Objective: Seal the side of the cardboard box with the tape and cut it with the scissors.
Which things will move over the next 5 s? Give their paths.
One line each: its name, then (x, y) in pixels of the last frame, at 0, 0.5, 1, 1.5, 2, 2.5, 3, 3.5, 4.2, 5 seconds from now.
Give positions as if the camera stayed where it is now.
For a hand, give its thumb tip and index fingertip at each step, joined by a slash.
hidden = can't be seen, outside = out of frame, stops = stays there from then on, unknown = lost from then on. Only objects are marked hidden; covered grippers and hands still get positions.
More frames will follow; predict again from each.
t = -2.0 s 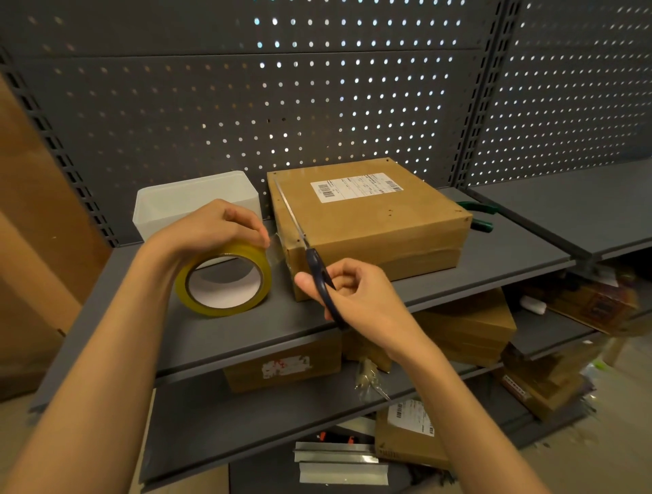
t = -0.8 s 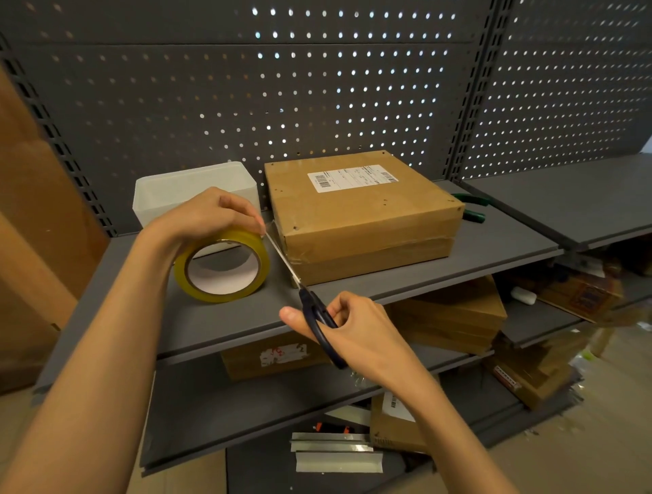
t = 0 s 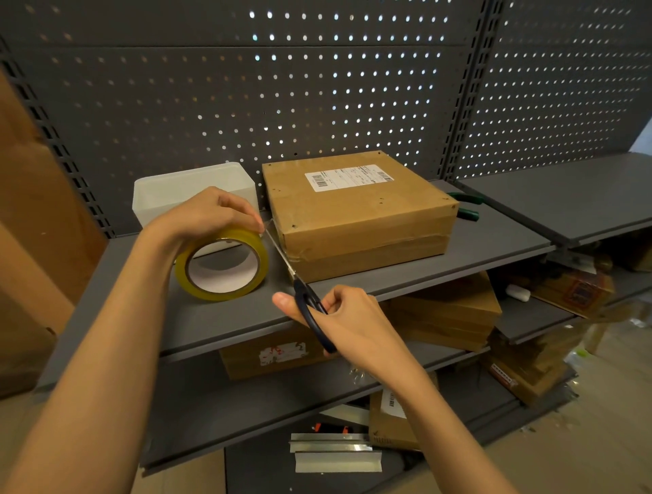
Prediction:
yellow tape roll: (221, 264) (223, 265) (222, 265) (220, 265) (210, 269) (205, 241) (224, 257) (220, 265) stops
dark-handled scissors: (302, 289) (287, 272) (288, 275) (285, 277) (279, 263) (294, 249) (301, 253) (375, 198) (468, 224) (470, 234)
left hand: (262, 224)/(266, 229) (261, 224)/(265, 229) (261, 225)/(263, 230) (256, 223)/(261, 229) (238, 218)/(240, 204) (234, 219)/(213, 235) (249, 267)/(233, 268) (256, 236)/(248, 236) (303, 194)/(293, 201) (281, 199)/(282, 188)
right hand: (279, 299)/(317, 317) (262, 272)/(298, 303) (267, 281)/(300, 305) (262, 283)/(298, 308) (257, 273)/(292, 290) (274, 263)/(303, 280) (287, 272)/(307, 283) (370, 220)/(371, 217) (466, 227)/(478, 224) (401, 188)/(389, 172)

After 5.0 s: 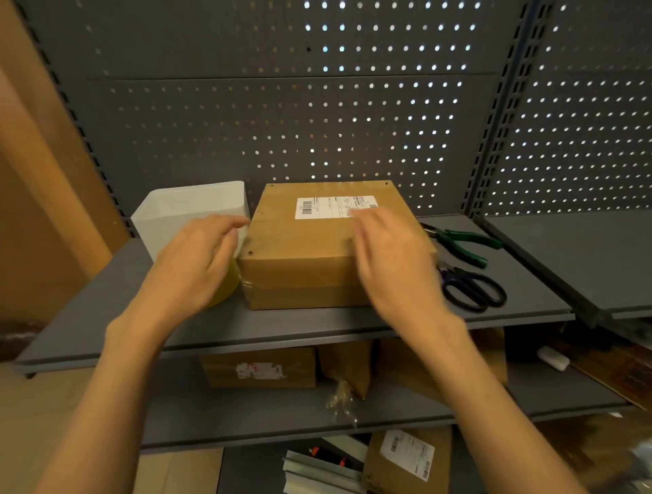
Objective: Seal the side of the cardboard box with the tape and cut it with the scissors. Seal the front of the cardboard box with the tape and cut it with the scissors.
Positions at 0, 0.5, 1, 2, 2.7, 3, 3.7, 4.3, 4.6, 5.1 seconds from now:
yellow tape roll: (224, 284) (224, 284) (224, 284) (224, 284) (224, 284) (224, 284) (211, 270) (187, 247) (204, 264) (269, 297)
left hand: (235, 226)/(247, 214) (233, 258)/(249, 235) (255, 281)/(242, 233) (248, 262)/(243, 244) (248, 262)/(247, 227) (250, 267)/(242, 238) (216, 291)/(209, 271) (176, 243)/(168, 237) (208, 251)/(196, 249) (308, 285)/(296, 280)
right hand: (359, 227)/(353, 209) (258, 261)/(256, 230) (245, 271)/(245, 226) (253, 270)/(249, 245) (254, 264)/(248, 235) (254, 264)/(248, 233) (242, 269)/(236, 246) (190, 239)/(198, 200) (202, 239)/(190, 217) (288, 264)/(274, 229)

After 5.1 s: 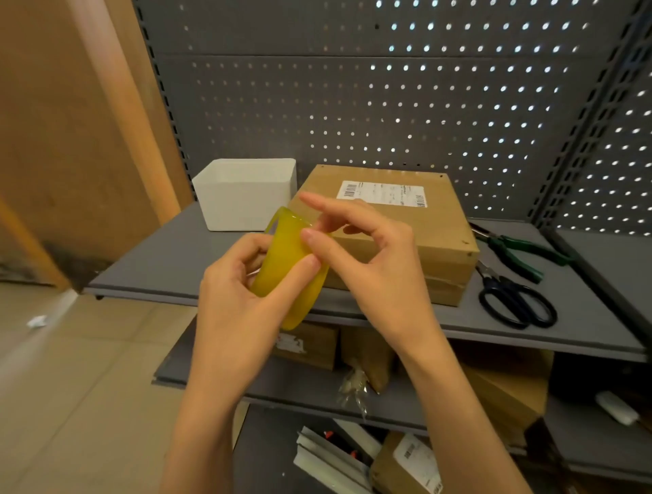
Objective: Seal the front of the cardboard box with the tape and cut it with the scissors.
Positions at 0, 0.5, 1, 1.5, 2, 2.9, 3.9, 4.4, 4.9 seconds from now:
yellow tape roll: (290, 267) (370, 299) (386, 297) (397, 264) (399, 266) (394, 292) (388, 318) (386, 321) (395, 321)
left hand: (319, 255)/(309, 249) (405, 287)/(382, 271) (418, 276)/(411, 276) (429, 246)/(431, 252) (427, 232)/(433, 249) (416, 246)/(420, 268) (403, 260)/(408, 286) (400, 256)/(368, 250) (394, 247)/(372, 249)
right hand: (305, 232)/(296, 196) (369, 258)/(368, 251) (392, 239)/(391, 238) (388, 181)/(391, 181) (382, 207)/(382, 208) (378, 208)/(379, 198) (380, 229)/(370, 209) (379, 229)/(375, 205) (382, 225)/(375, 206)

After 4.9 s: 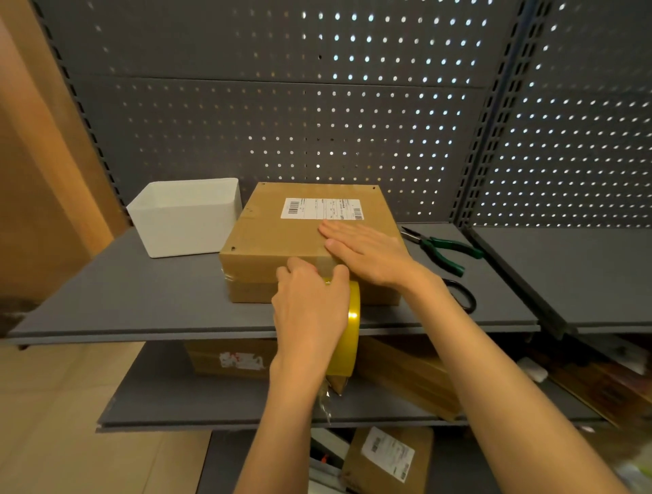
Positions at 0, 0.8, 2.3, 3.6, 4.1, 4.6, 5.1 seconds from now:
yellow tape roll: (343, 328) (333, 326) (324, 322) stops
dark-handled scissors: (456, 292) (456, 292) (456, 292) (444, 282) (429, 302) (404, 294) (403, 292)
left hand: (337, 260)/(318, 263) (324, 262)/(319, 271) (312, 254)/(310, 259) (315, 257)/(312, 262) (310, 259)/(312, 269) (309, 264)/(313, 281) (308, 260)/(312, 279)
right hand: (326, 239)/(318, 221) (325, 240)/(317, 220) (435, 256)/(441, 264) (430, 308)/(440, 282) (423, 319)/(427, 303) (391, 303)/(397, 299) (390, 301)/(402, 305)

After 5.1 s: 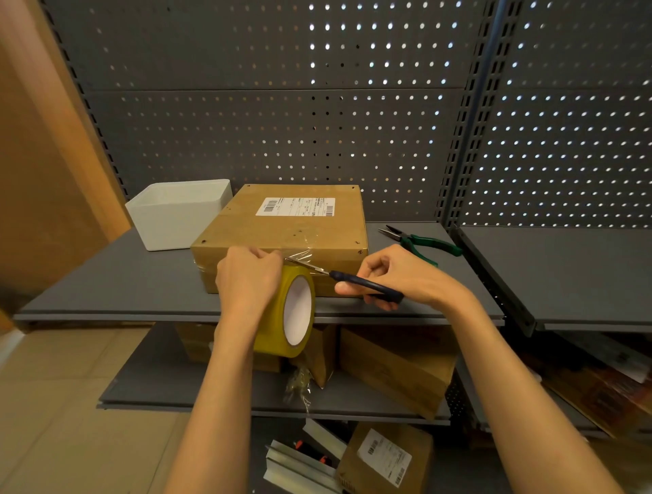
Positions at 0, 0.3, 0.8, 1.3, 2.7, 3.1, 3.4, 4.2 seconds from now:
yellow tape roll: (285, 311) (285, 311) (284, 315) (284, 326) (271, 311) (267, 301) (232, 289) (132, 261)
dark-handled scissors: (344, 277) (344, 279) (343, 285) (341, 296) (411, 283) (405, 285) (407, 285) (411, 286)
left hand: (271, 250)/(273, 267) (273, 249)/(274, 268) (270, 251)/(273, 256) (265, 257)/(265, 292) (255, 247)/(248, 273) (273, 256)/(267, 260) (255, 268)/(240, 270) (166, 270)/(159, 262)
right hand: (336, 287)/(354, 293) (338, 288)/(354, 296) (336, 297)/(355, 303) (332, 308)/(354, 310) (414, 287)/(426, 284) (405, 264)/(416, 271) (365, 229)/(371, 232) (245, 213)/(253, 216)

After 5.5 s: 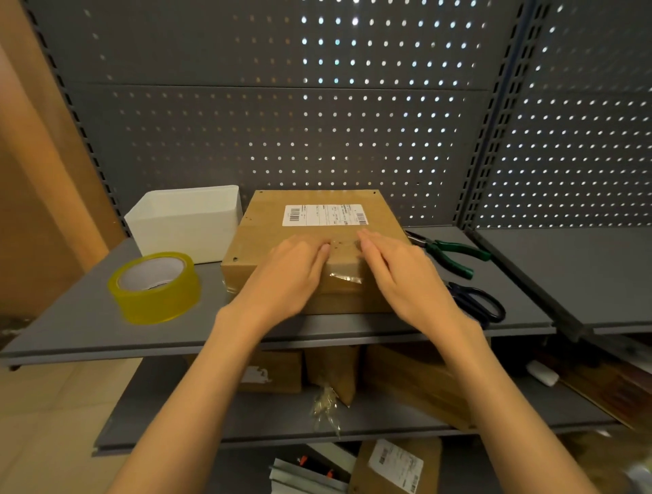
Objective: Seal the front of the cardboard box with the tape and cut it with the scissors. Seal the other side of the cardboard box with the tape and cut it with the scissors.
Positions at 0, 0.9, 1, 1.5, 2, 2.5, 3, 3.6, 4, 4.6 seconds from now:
yellow tape roll: (155, 287) (155, 287) (155, 287) (155, 287) (155, 287) (155, 287) (155, 287) (143, 267) (184, 217) (388, 269)
left hand: (331, 244)/(335, 231) (352, 267)/(352, 227) (345, 264)/(345, 224) (337, 264)/(343, 229) (340, 267)/(339, 236) (210, 258)/(216, 231) (140, 302)/(137, 279) (167, 273)/(158, 258) (203, 218)/(198, 212) (403, 261)/(396, 241)
right hand: (361, 240)/(355, 225) (342, 246)/(337, 226) (335, 254)/(331, 228) (330, 256)/(337, 226) (329, 254)/(335, 254) (284, 254)/(287, 238) (178, 263)/(190, 251) (198, 245)/(204, 238) (217, 188)/(222, 147) (394, 237)/(369, 210)

